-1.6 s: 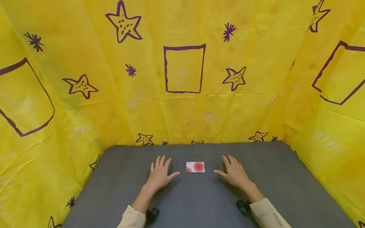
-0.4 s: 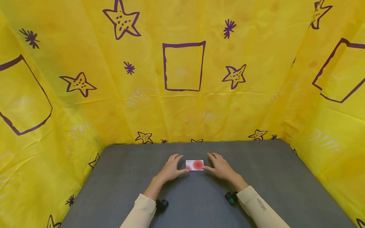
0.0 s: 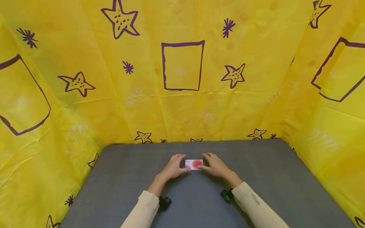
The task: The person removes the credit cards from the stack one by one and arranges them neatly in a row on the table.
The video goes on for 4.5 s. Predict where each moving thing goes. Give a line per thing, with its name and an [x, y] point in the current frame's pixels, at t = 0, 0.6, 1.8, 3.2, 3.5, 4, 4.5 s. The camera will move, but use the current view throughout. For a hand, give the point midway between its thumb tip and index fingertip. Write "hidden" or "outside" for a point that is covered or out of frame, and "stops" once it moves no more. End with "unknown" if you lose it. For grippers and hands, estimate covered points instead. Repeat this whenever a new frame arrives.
white and red credit card: [194, 165] [194, 165] [194, 164] [185, 171] [178, 175] [164, 179] [151, 183]
left hand: [186, 164] [187, 166] [187, 166] [177, 173] [171, 177] [156, 182] [142, 185]
right hand: [198, 162] [196, 166] [196, 167] [188, 174] [182, 177] [168, 182] [154, 185]

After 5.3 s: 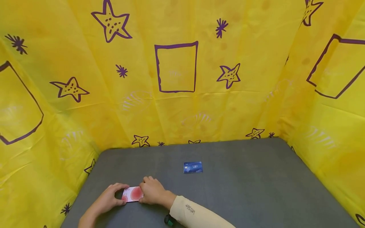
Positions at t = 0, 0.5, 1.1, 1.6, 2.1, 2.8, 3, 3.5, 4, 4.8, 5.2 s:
left hand: [125, 198] [125, 199] [127, 195] [138, 181] [149, 174] [164, 170] [166, 169] [173, 168] [179, 166] [186, 170] [186, 169]
right hand: [137, 198] [136, 199] [140, 195] [150, 185] [166, 175] [181, 167] [184, 166] [190, 165] [196, 166] [196, 169] [196, 169]

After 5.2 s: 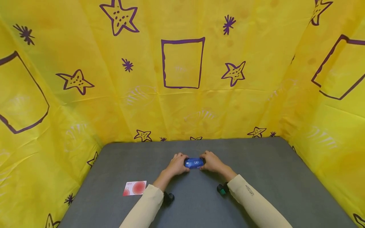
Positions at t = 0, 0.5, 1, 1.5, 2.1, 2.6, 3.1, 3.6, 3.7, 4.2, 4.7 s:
blue credit card: [194, 163] [194, 163] [194, 162] [194, 162] [193, 163] [192, 165] [189, 166] [186, 166] [185, 166] [175, 168] [171, 170]
left hand: [187, 165] [187, 165] [187, 164] [187, 165] [186, 165] [184, 166] [181, 168] [179, 168] [177, 168] [169, 172] [164, 174]
right hand: [198, 166] [197, 165] [197, 164] [196, 164] [196, 165] [194, 166] [191, 168] [186, 168] [185, 168] [176, 171] [171, 173]

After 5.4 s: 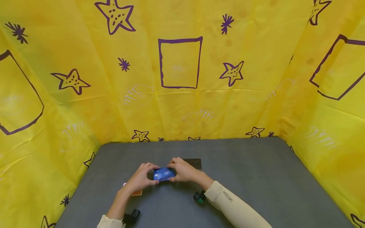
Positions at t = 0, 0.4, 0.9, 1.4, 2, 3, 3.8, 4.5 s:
blue credit card: [164, 174] [162, 177] [162, 179] [159, 182] [156, 185] [156, 187] [148, 186] [148, 186]
left hand: [157, 177] [153, 179] [150, 181] [147, 185] [145, 190] [144, 191] [150, 182] [163, 172]
right hand: [165, 176] [161, 178] [158, 180] [156, 185] [155, 189] [154, 191] [159, 183] [173, 171]

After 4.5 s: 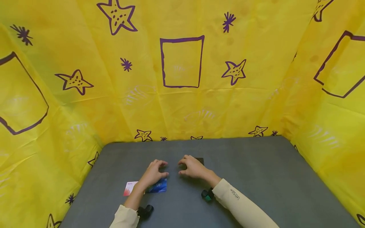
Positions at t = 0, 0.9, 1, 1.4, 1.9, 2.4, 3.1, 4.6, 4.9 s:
black credit card: [198, 161] [198, 161] [198, 161] [193, 163] [193, 163] [193, 162] [193, 162] [191, 161] [190, 162]
left hand: [165, 171] [181, 164] [183, 164] [187, 164] [187, 164] [188, 164] [188, 164] [184, 164] [184, 164]
right hand: [176, 171] [192, 163] [194, 163] [196, 164] [197, 165] [197, 164] [196, 163] [193, 163] [193, 164]

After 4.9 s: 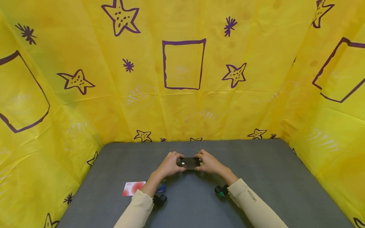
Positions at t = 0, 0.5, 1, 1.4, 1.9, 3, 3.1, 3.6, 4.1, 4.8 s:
black credit card: [190, 163] [187, 165] [184, 169] [181, 173] [179, 176] [177, 182] stops
left hand: [183, 165] [180, 168] [177, 172] [174, 176] [172, 180] [168, 185] stops
right hand: [192, 165] [189, 167] [187, 171] [184, 175] [182, 179] [179, 184] [179, 184] [178, 186] stops

